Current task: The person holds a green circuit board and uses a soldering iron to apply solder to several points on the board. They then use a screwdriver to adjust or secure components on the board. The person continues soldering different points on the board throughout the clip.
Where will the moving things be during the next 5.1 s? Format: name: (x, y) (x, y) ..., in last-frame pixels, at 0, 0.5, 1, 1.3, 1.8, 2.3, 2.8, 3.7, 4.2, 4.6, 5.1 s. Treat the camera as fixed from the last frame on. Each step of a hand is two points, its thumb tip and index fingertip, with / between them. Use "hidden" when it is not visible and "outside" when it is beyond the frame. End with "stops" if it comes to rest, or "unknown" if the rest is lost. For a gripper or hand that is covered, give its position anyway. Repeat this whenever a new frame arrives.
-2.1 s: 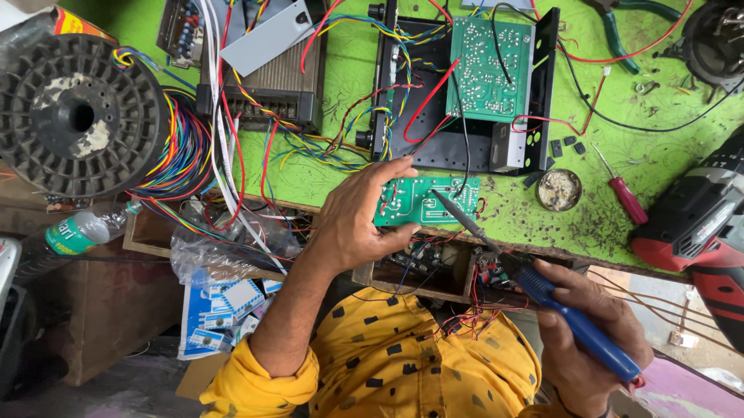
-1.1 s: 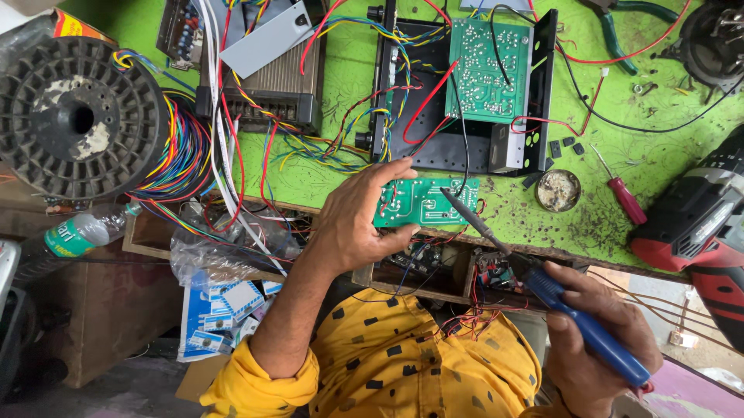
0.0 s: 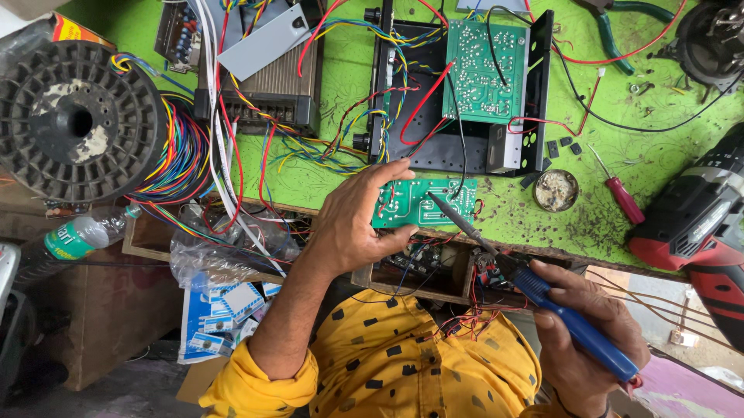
small green circuit board: (423, 203) (442, 214) (424, 201) (428, 206) (468, 219) (499, 198) (510, 210) (533, 168) (542, 164) (519, 170) (507, 168)
blue-handled soldering iron: (532, 286) (554, 296) (533, 283) (539, 290) (587, 302) (622, 277) (638, 289) outside outside outside outside
left hand: (415, 233)/(407, 162) (427, 242)/(419, 173) (415, 229)/(406, 159) (419, 235)/(411, 166) (453, 246)/(447, 179) (481, 230)/(478, 162) (502, 222)/(501, 152) (512, 200)/(512, 125) (522, 195)/(524, 116) (501, 200)/(501, 121) (488, 199)/(487, 121)
right hand: (545, 309)/(559, 301) (557, 320)/(574, 309) (541, 306)/(556, 296) (549, 312)/(565, 301) (599, 329)/(610, 316) (642, 308)/(648, 295) (669, 310)/(671, 293) outside outside outside outside

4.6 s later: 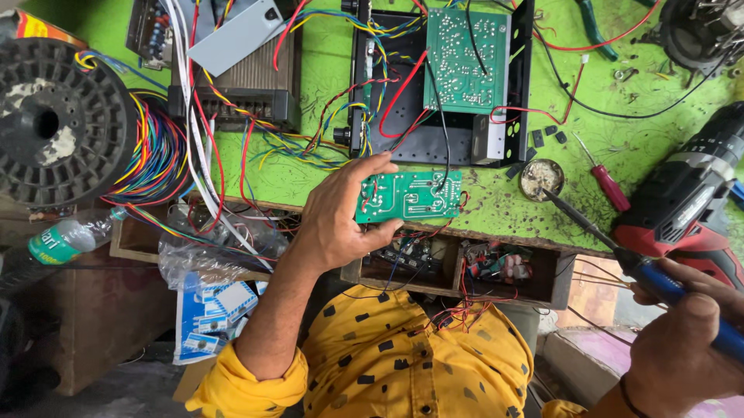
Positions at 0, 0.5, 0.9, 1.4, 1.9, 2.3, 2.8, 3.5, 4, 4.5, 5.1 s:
small green circuit board: (408, 196) (399, 195) (394, 189) (387, 187) (387, 187) (386, 185) (386, 190) (388, 197) (385, 197) (389, 204) (390, 203)
blue-handled soldering iron: (649, 274) (618, 304) (502, 301) (493, 296) (488, 294) (484, 291) (486, 296) (502, 273) (499, 276) (504, 280) (504, 280)
left hand: (398, 222)/(384, 154) (387, 221)/(374, 152) (384, 220)/(370, 147) (377, 216)/(364, 145) stops
right hand: (696, 310)/(678, 289) (665, 348)/(660, 315) (504, 334)/(529, 316) (495, 327)/(517, 311) (491, 325)/(512, 310) (487, 321)/(507, 310) (489, 327)/(510, 316) (547, 296)/(542, 288) (544, 300)/(538, 292) (550, 307)/(545, 297) (551, 306)/(545, 296)

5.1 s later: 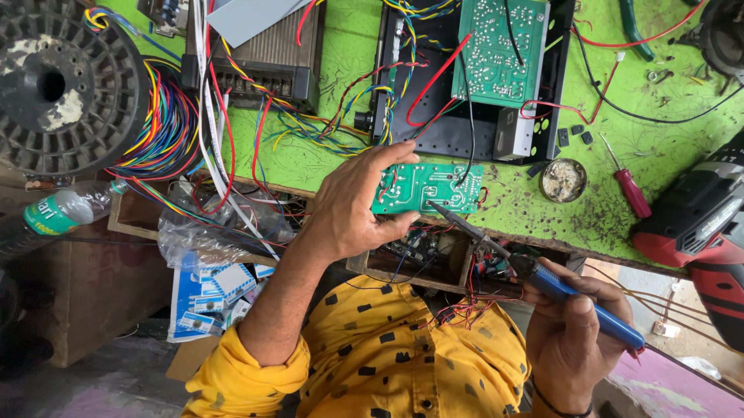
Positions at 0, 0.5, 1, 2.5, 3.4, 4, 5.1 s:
blue-handled soldering iron: (535, 274) (521, 304) (532, 310) (646, 317) (673, 289) (637, 279) (515, 307)
left hand: (412, 217)/(407, 143) (411, 215)/(406, 144) (412, 216)/(407, 145) (414, 216)/(410, 143) (413, 215)/(408, 149) (413, 214)/(407, 146) (388, 213)/(404, 138)
right hand: (587, 303)/(577, 292) (534, 333)/(554, 317) (543, 341)/(564, 324) (654, 349)/(658, 331) (700, 330)/(717, 326) (662, 302)/(667, 305) (524, 342)/(548, 322)

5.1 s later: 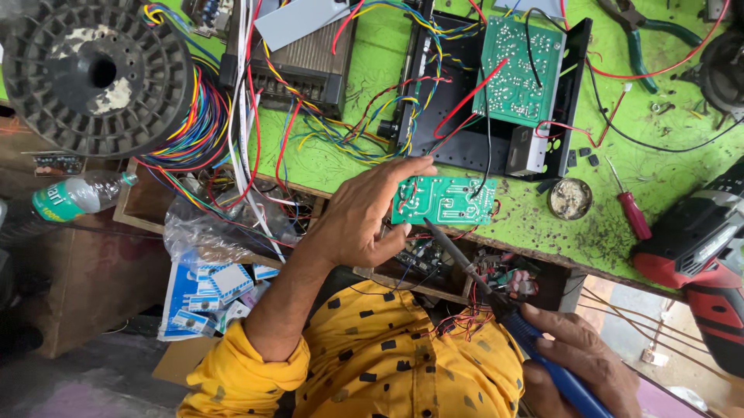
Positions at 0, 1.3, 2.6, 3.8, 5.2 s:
blue-handled soldering iron: (518, 326) (514, 319) (516, 322) (530, 293) (528, 297)
right hand: (526, 361)/(550, 343) (522, 349)/(543, 329) (527, 350)/(543, 332) (566, 327)/(566, 307) (559, 334)/(558, 314)

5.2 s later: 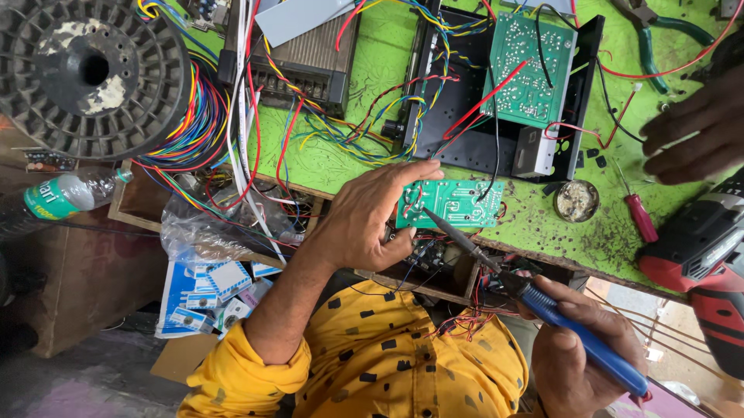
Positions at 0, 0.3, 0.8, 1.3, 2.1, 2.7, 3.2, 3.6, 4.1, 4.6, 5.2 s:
blue-handled soldering iron: (534, 298) (523, 309) (522, 308) (521, 308) (520, 309) (521, 310) (553, 315) (626, 323) (646, 297) (639, 307) (558, 318)
right hand: (566, 337)/(564, 316) (544, 338)/(554, 325) (544, 337)/(547, 326) (545, 336)/(541, 325) (543, 335)/(538, 325) (544, 334)/(538, 326) (577, 358)/(576, 336) (645, 361)/(652, 343) (664, 324)/(661, 310) (671, 356)/(661, 330) (587, 362)/(578, 335)

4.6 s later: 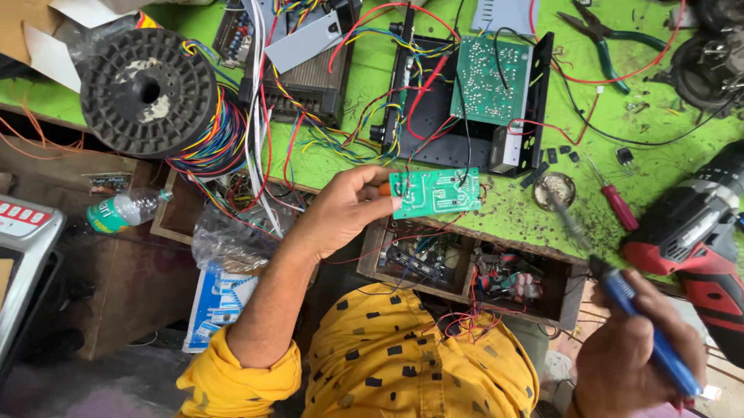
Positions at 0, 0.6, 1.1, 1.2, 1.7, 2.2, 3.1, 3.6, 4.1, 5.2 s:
blue-handled soldering iron: (614, 284) (535, 296) (510, 284) (506, 284) (513, 271) (510, 256) (508, 285) (509, 300) (505, 304) (494, 300)
right hand: (644, 327)/(640, 307) (561, 333)/(557, 314) (535, 313)/(533, 293) (531, 311)/(530, 293) (560, 291)/(542, 281) (561, 269)/(545, 261) (538, 309)/(535, 295) (526, 322)/(532, 309) (522, 326)/(527, 315) (513, 323)/(519, 310)

